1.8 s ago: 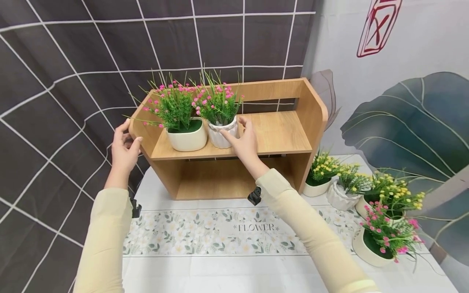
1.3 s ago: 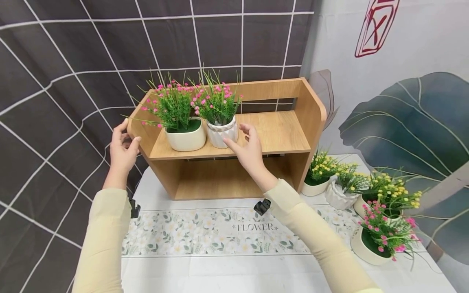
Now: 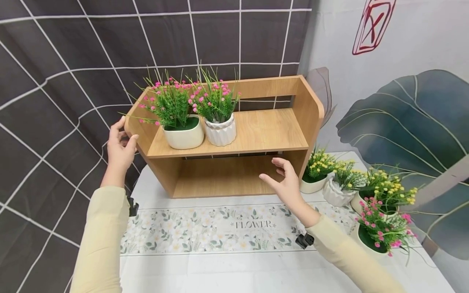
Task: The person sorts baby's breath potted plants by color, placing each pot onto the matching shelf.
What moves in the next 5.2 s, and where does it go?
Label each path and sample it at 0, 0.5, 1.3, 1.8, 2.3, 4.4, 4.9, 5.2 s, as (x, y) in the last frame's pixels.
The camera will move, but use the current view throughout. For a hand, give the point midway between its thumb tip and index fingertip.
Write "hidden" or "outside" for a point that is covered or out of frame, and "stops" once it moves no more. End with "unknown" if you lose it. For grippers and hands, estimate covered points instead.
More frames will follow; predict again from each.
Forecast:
right hand: (270, 168) (289, 175) (339, 180) (372, 192) (416, 200) unknown

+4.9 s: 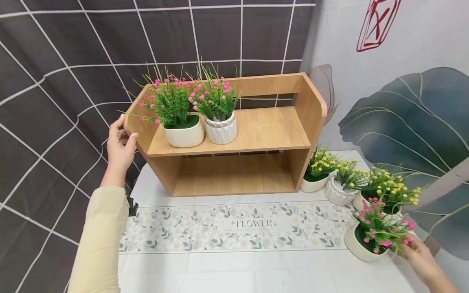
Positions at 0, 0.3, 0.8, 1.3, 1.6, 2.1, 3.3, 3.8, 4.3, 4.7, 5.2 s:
cream oval pot with pink flowers: hidden hidden (357, 236) (345, 233) (339, 229) (333, 226) (332, 196) (325, 186) (317, 173) (311, 166) (301, 150)

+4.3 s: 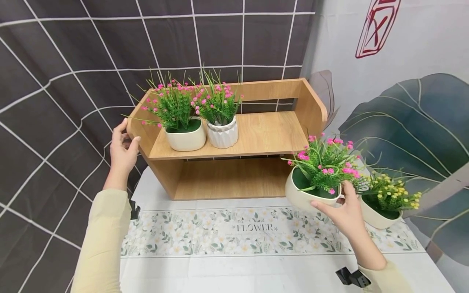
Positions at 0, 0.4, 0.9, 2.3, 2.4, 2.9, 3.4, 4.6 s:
cream oval pot with pink flowers: (318, 177) (312, 170) (302, 154) (284, 135) (282, 133) (277, 125) (270, 120) (257, 116)
right hand: (327, 193) (321, 185) (309, 167) (292, 144) (291, 142) (289, 134) (281, 130) (268, 124)

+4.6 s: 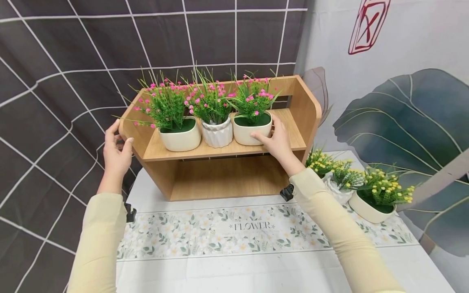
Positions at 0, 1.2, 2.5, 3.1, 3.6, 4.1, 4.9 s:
right hand: (263, 123) (274, 135) (316, 170) (320, 184) (333, 190) (344, 192) (348, 191)

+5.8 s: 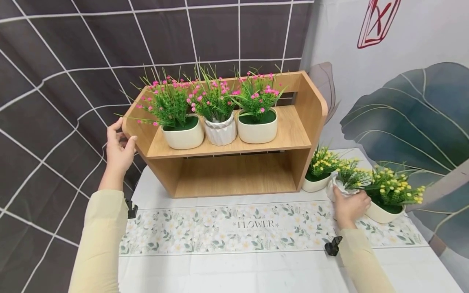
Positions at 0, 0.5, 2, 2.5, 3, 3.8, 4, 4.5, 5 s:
white ribbed pot with yellow flowers: (347, 182) (345, 187) (343, 192) (340, 194) (331, 200) (314, 205) (310, 205) (294, 205) (279, 194)
right hand: (353, 189) (351, 195) (350, 199) (349, 201) (341, 207) (322, 212) (318, 213) (304, 210) (288, 199)

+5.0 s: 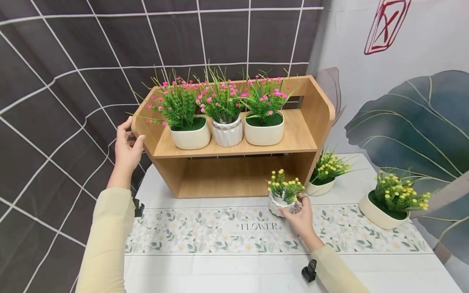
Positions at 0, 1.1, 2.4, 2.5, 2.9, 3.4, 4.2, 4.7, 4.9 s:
white ribbed pot with yellow flowers: (284, 196) (268, 185) (257, 182) (254, 182) (247, 182) (235, 183) (224, 181) (217, 182) (215, 182)
right hand: (292, 202) (275, 192) (266, 191) (264, 191) (258, 192) (247, 192) (235, 190) (228, 190) (225, 191)

